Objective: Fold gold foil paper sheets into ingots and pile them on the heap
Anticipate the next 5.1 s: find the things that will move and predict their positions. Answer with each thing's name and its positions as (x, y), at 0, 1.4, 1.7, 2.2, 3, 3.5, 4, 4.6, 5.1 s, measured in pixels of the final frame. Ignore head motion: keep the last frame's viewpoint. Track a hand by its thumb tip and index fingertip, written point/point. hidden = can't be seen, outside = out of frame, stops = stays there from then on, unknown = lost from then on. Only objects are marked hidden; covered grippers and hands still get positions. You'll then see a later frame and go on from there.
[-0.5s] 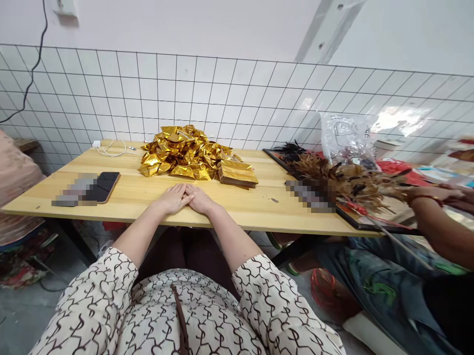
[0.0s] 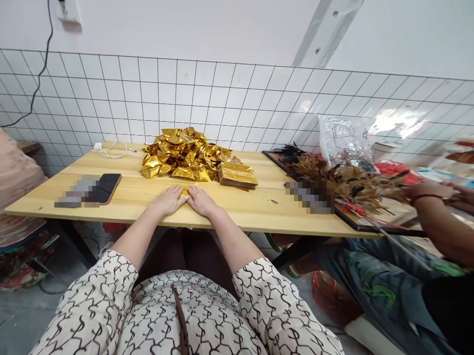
left hand: (188, 197)/(184, 189) (174, 193)/(172, 197) (174, 193)/(173, 197) (174, 191)/(173, 195) (173, 181)/(175, 184) (175, 183)/(177, 187) stops
right hand: (185, 197)/(183, 188) (193, 194)/(189, 196) (191, 195)/(190, 195) (192, 192)/(191, 197) (192, 183)/(190, 186) stops

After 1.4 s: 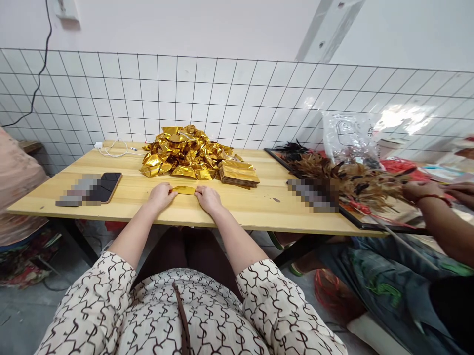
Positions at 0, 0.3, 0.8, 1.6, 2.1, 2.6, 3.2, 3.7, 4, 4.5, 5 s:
left hand: (175, 192)/(173, 196) (175, 192)/(174, 196) (175, 190)/(174, 194) (173, 179)/(175, 183) (176, 182)/(178, 186) stops
right hand: (194, 192)/(191, 195) (192, 194)/(191, 194) (193, 190)/(192, 196) (193, 182)/(191, 184) stops

